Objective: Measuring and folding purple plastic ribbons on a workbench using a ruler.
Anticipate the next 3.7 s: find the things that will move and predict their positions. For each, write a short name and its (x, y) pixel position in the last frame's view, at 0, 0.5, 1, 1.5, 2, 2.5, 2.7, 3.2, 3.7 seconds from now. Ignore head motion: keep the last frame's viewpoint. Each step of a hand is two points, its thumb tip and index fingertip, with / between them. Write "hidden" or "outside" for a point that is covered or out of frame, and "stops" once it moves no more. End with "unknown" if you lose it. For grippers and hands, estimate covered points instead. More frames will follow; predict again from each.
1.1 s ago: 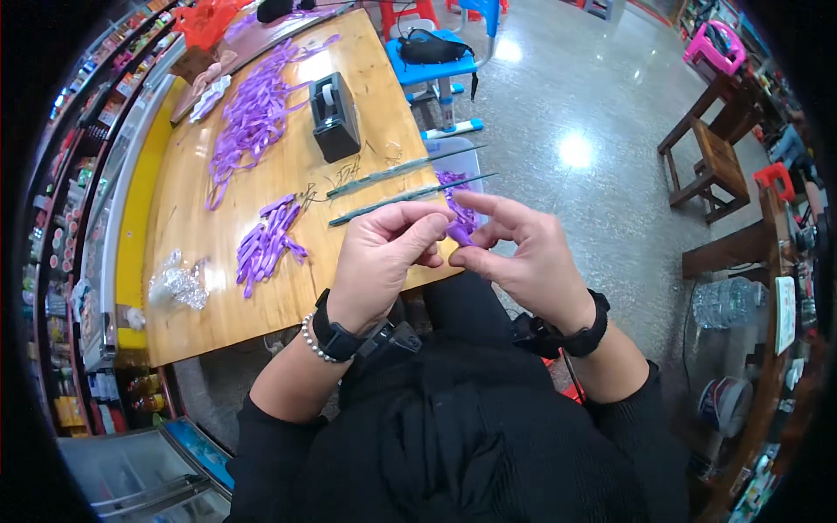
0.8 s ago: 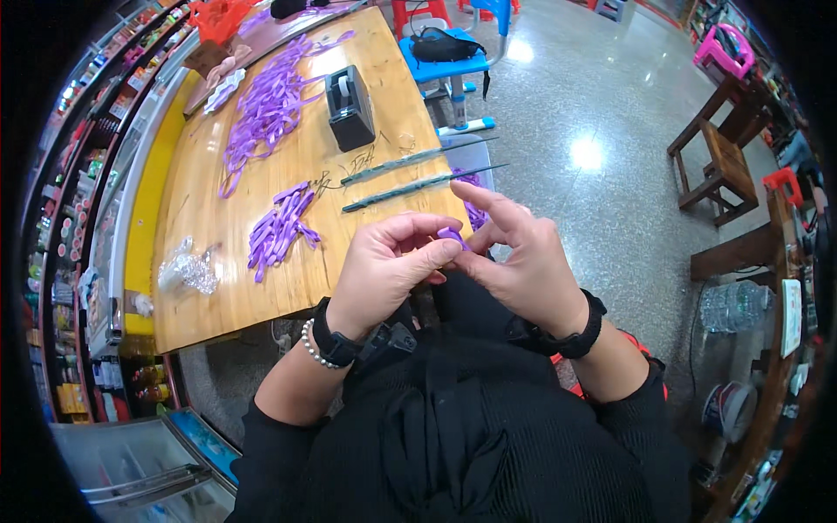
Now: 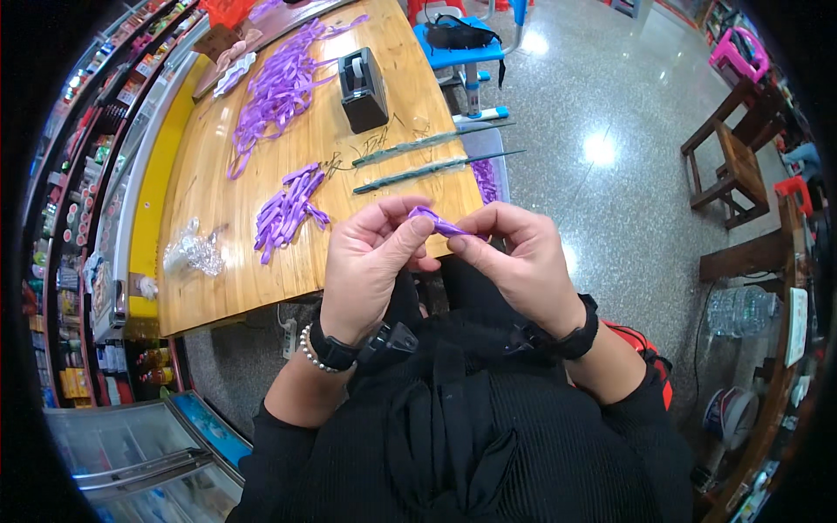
folded purple ribbon: (438, 224) (418, 218) (413, 219) (419, 233) (434, 260) (439, 269) (436, 265) (445, 265) (437, 257)
left hand: (422, 221)/(429, 206) (417, 222)/(427, 217) (403, 216)/(416, 218) (419, 231)/(429, 230) (433, 262)/(444, 258) (430, 267)/(447, 270) (430, 265)/(446, 266) (439, 276)/(450, 281) (435, 266)/(449, 268)
right hand: (454, 250)/(455, 241) (462, 231)/(446, 221) (456, 240)/(447, 225) (441, 236)/(442, 230) (446, 207)/(435, 210) (449, 259)/(425, 246) (453, 243)/(432, 240) (455, 222)/(444, 230) (446, 224)/(440, 234)

